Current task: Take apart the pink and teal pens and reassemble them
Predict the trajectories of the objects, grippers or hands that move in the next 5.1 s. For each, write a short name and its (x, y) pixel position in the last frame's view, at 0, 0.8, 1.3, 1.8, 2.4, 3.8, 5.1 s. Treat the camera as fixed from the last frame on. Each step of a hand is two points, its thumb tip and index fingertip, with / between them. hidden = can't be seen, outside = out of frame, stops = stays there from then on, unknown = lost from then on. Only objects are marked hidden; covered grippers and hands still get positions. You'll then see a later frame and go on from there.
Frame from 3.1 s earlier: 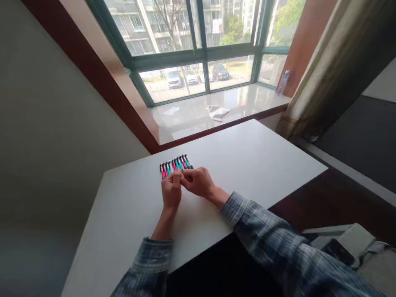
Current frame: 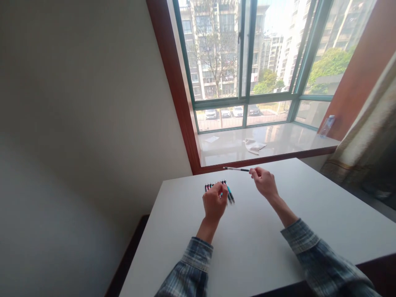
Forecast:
white pen barrel with black clicker: (234, 168) (233, 186) (237, 187) (236, 186) (236, 187) (230, 184) (240, 188)
black pen grip section: (246, 171) (238, 185) (241, 186) (239, 185) (239, 185) (233, 180) (243, 186)
small silver pen tip cone: hidden (243, 183) (245, 184) (243, 182) (243, 182) (261, 179) (263, 178)
left hand: (224, 185)/(224, 195) (235, 188)/(236, 186) (238, 188)/(240, 186) (235, 186)/(237, 186) (236, 187)/(237, 186) (231, 187)/(233, 182) (241, 188)/(242, 196)
right hand: (252, 169)/(251, 176) (243, 177)/(249, 190) (242, 179)/(248, 189) (241, 181)/(242, 185) (242, 183)/(240, 183) (261, 179)/(258, 175) (242, 181)/(251, 189)

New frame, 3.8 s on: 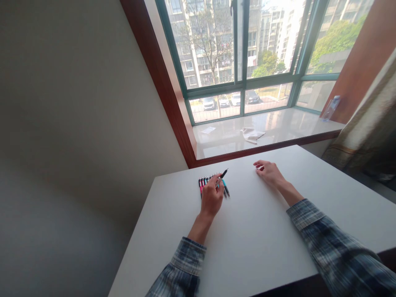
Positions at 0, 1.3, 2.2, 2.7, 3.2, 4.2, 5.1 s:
white pen barrel with black clicker: (220, 177) (231, 182) (231, 181) (231, 182) hidden hidden hidden
black pen grip section: (224, 173) (235, 179) (235, 176) (235, 174) (235, 173) (237, 173) (256, 158)
left hand: (221, 181)/(224, 175) (232, 181)/(234, 190) (231, 182)/(233, 189) (233, 181)/(235, 185) (234, 181)/(236, 185) (235, 181)/(237, 187) (233, 181)/(233, 179)
right hand: (257, 169)/(253, 165) (234, 173)/(244, 181) (236, 176)/(232, 167) (237, 177)/(232, 164) (237, 175)/(233, 165) (238, 174)/(234, 164) (257, 158)/(257, 152)

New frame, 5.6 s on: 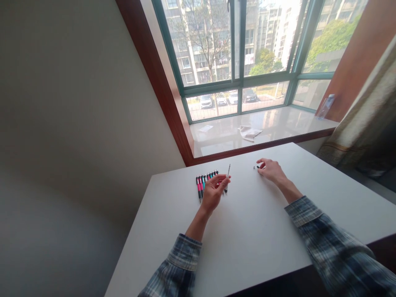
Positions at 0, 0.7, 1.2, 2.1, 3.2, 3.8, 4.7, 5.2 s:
thin ink refill: (229, 171) (229, 170) (232, 176) (230, 177) (230, 176) (232, 175) (252, 180) (256, 174)
tiny pen spring: (230, 167) (229, 166) (234, 172) (255, 159) (259, 162) hidden hidden hidden
left hand: (229, 179)/(229, 178) (229, 179)/(230, 178) (233, 180)/(233, 179) (228, 179)/(229, 187) (228, 179)/(229, 186) (231, 180)/(233, 187) (231, 181)/(233, 188) (233, 183)/(235, 190)
right hand: (260, 170)/(257, 164) (249, 162)/(248, 159) (236, 173)/(233, 170) (256, 158)/(256, 158) (259, 163)/(257, 162) (238, 168)/(236, 169) (260, 187)/(262, 189) (262, 180)/(263, 183)

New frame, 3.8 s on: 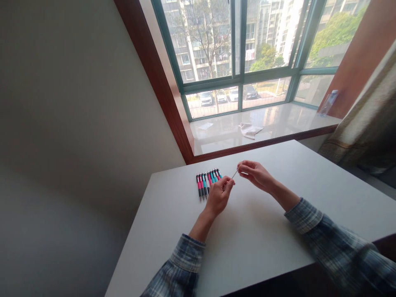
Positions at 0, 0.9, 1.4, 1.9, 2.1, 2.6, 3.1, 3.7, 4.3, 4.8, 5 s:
white pen barrel with black clicker: hidden hidden hidden hidden hidden (226, 181) (238, 173) (240, 174) (274, 163) (271, 172) (270, 173)
thin ink refill: (235, 174) (255, 179) (258, 173) stops
left hand: (234, 180)/(235, 187) (234, 181)/(235, 188) (236, 183)/(237, 190) (235, 182)/(237, 187) (228, 179)/(234, 176) (225, 174)/(223, 172) (228, 175)/(226, 175) (236, 181)/(232, 180) stops
right hand: (241, 167)/(239, 168) (263, 187)/(265, 189) (264, 179)/(266, 182) (265, 178)/(268, 181) (266, 175)/(268, 176) (229, 187)/(231, 185) (241, 172)/(239, 172) (245, 169)/(243, 169) (274, 166)/(274, 163) (273, 175)/(273, 173) (273, 174)/(272, 174)

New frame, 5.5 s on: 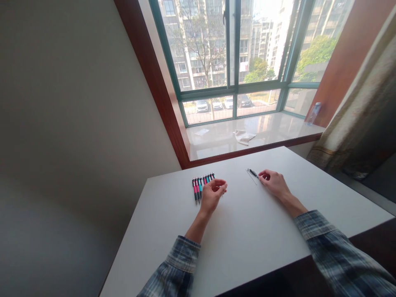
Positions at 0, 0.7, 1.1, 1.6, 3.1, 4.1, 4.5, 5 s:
left hand: (229, 184)/(226, 184) (228, 184)/(227, 184) (231, 186)/(229, 186) (238, 190)/(237, 191) (220, 185)/(220, 186) (222, 185)/(223, 186) stops
right hand: (260, 177)/(260, 177) (258, 176)/(258, 177) (255, 175)/(255, 176) (238, 187)/(236, 187) (227, 180)/(219, 179) (242, 185)/(234, 186) (259, 168)/(258, 165) (253, 174)/(251, 173)

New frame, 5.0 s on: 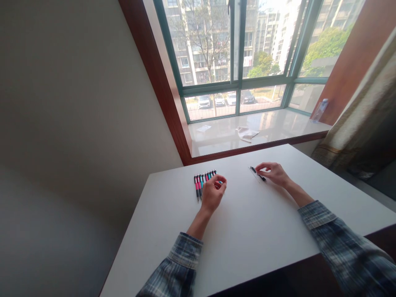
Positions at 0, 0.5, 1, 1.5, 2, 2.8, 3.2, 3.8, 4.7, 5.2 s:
left hand: (227, 183)/(227, 183) (227, 183)/(227, 183) (227, 182)/(227, 183) (227, 182)/(227, 183) (227, 182)/(227, 183) (212, 175)/(212, 176) (209, 175)/(209, 176) (210, 175)/(210, 175) (219, 178)/(221, 172) (220, 177)/(221, 175)
right hand: (258, 171)/(256, 170) (258, 170)/(256, 170) (258, 177)/(258, 178) (258, 179)/(257, 179) (260, 178)/(259, 178) (223, 173)/(222, 174) (225, 182)/(220, 184) (225, 184)/(227, 182) (222, 172)/(220, 173) (223, 172)/(223, 174)

